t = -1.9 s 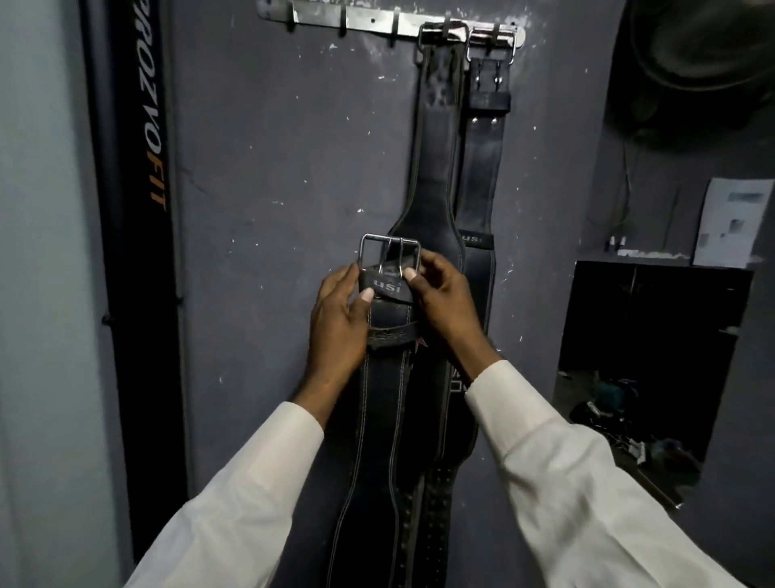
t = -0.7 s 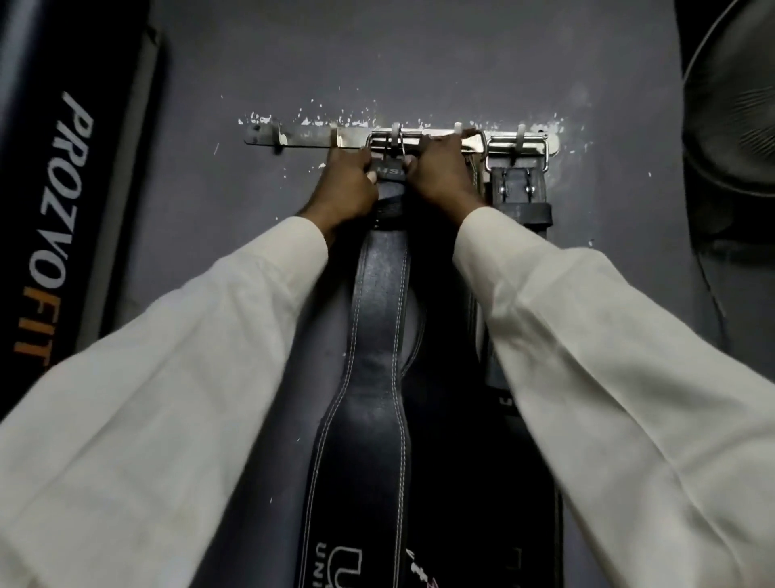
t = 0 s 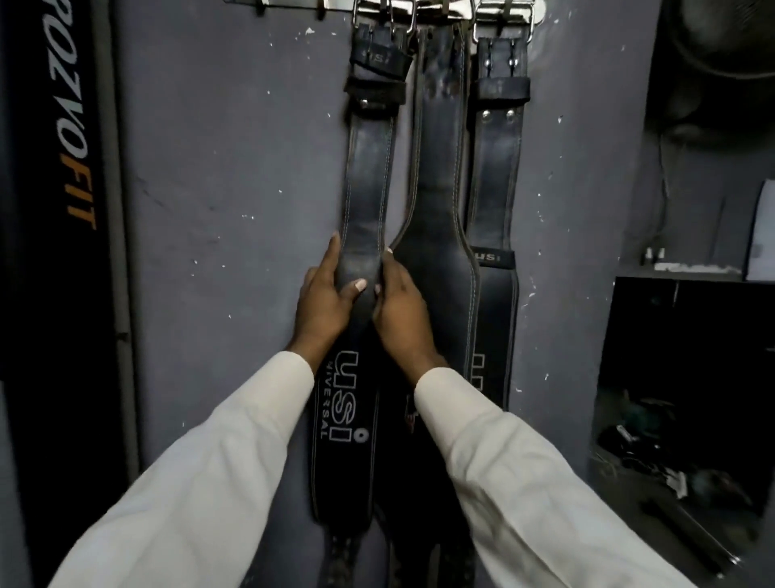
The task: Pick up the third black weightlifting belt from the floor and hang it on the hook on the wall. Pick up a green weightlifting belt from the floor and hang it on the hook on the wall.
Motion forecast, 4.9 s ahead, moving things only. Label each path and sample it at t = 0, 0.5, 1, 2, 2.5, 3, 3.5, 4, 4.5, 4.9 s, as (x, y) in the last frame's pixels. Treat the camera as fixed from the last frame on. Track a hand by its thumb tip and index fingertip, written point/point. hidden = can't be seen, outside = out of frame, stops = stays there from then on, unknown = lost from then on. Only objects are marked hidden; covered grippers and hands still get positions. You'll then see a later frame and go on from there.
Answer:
black leather weightlifting belt: (352, 333) (362, 377) (384, 380) (372, 123) stops
left hand: (359, 282)/(333, 234) (399, 339)/(390, 282) (430, 377)/(398, 311) outside outside outside outside outside outside/(313, 542) (341, 369)/(362, 355)
right hand: (378, 294)/(380, 249) (493, 327)/(521, 310) (524, 348)/(542, 334) outside outside outside outside outside (379, 529)/(370, 489) (414, 396)/(411, 410)

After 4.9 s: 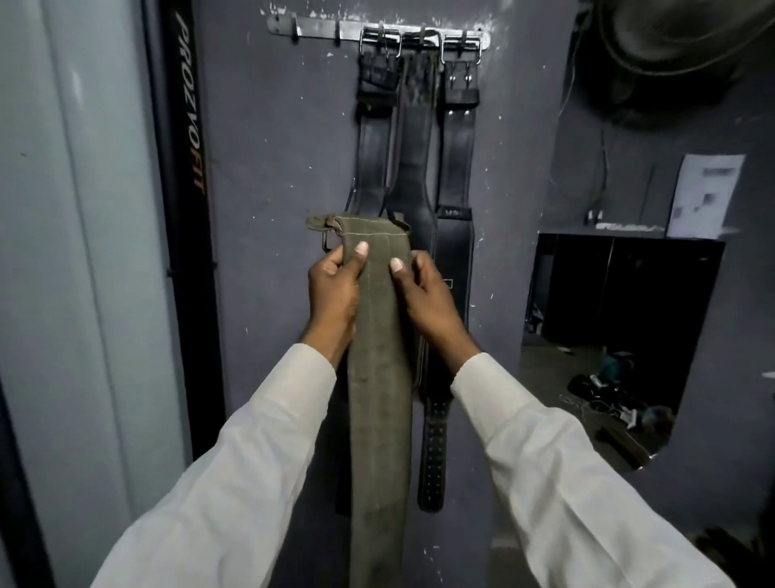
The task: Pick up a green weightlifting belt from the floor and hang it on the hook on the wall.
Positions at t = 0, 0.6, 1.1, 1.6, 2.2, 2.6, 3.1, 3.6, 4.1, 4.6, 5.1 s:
green weightlifting belt: (380, 418) (392, 406) (370, 380) (378, 400) (372, 420) (369, 413) (366, 450) (373, 488) (355, 500) (343, 499) (353, 507)
left hand: (366, 249)/(374, 248) (370, 237)/(379, 236) (338, 219)/(351, 215) (388, 314)/(382, 281) (357, 402)/(361, 399) (350, 481)/(343, 479) (370, 275)/(372, 280) (368, 307)/(365, 300) (347, 314)/(348, 299) (348, 324)/(347, 302) (349, 296)/(346, 306)
right hand: (395, 262)/(395, 273) (405, 304)/(399, 310) (392, 464)/(386, 458) (394, 266)/(396, 251) (384, 265)/(388, 248) (390, 260)/(394, 244) (377, 312)/(375, 294) (387, 293)/(390, 305) (365, 293)/(365, 307) (371, 324)/(368, 316) (376, 309)/(372, 309)

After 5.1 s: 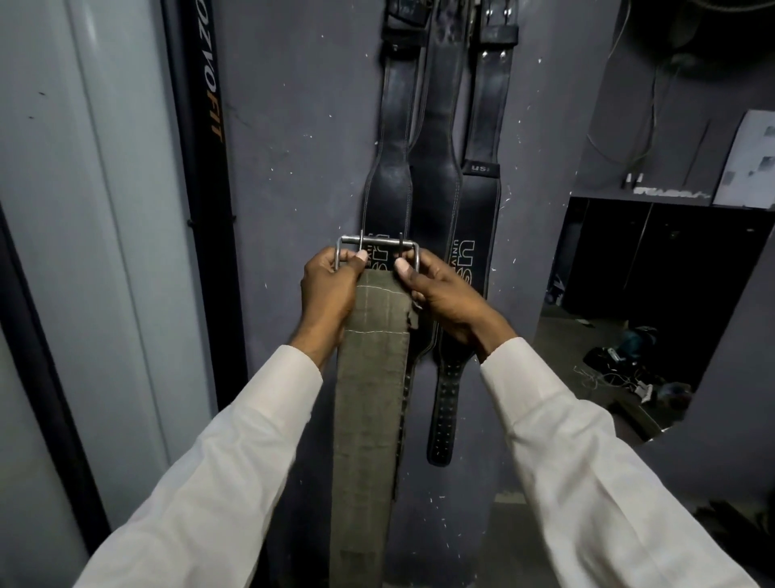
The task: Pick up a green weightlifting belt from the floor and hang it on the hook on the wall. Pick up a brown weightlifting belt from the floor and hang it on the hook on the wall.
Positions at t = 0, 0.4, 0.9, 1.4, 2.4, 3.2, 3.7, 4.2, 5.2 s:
green weightlifting belt: (366, 455) (388, 424) (367, 279) (350, 192) (356, 211) (340, 200) (317, 246) (365, 92) (365, 92)
left hand: (369, 252)/(365, 262) (358, 268)/(333, 245) (362, 129)/(342, 107) outside (351, 93)/(346, 103) (339, 205)/(336, 215) (331, 335)/(325, 345) outside outside
right hand: (396, 266)/(392, 267) (386, 263)/(389, 253) (389, 132)/(400, 108) outside (362, 99)/(376, 121) (350, 213)/(367, 224) (357, 332)/(358, 326) outside outside

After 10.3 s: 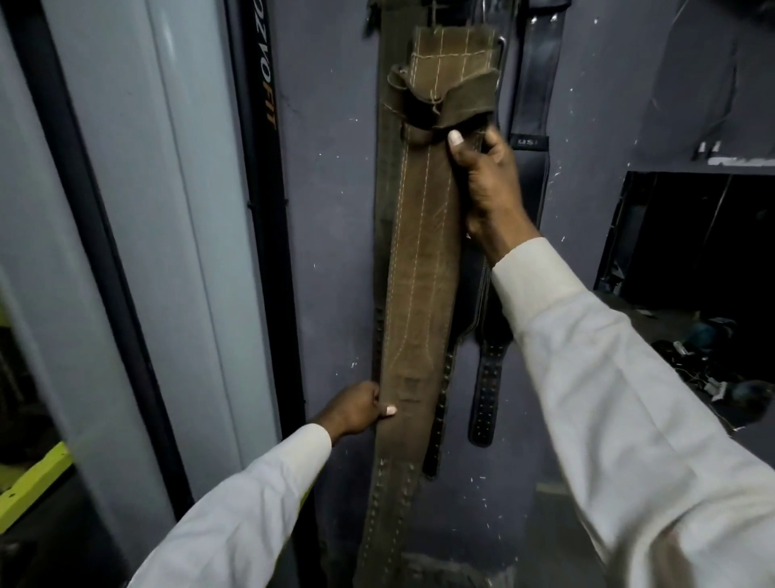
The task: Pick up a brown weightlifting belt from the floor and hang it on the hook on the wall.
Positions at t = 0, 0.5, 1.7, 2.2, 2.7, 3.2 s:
brown weightlifting belt: (419, 291) (414, 323) (413, 396) (370, 306) (358, 195) (356, 157)
left hand: (396, 410)/(388, 415) (416, 212)/(418, 217) (400, 241)/(399, 245) (356, 160)/(331, 138) (354, 12)/outside outside
right hand: (446, 143)/(451, 126) (450, 191)/(453, 176) (426, 231)/(418, 241) (379, 159)/(389, 165) (377, 18)/outside outside

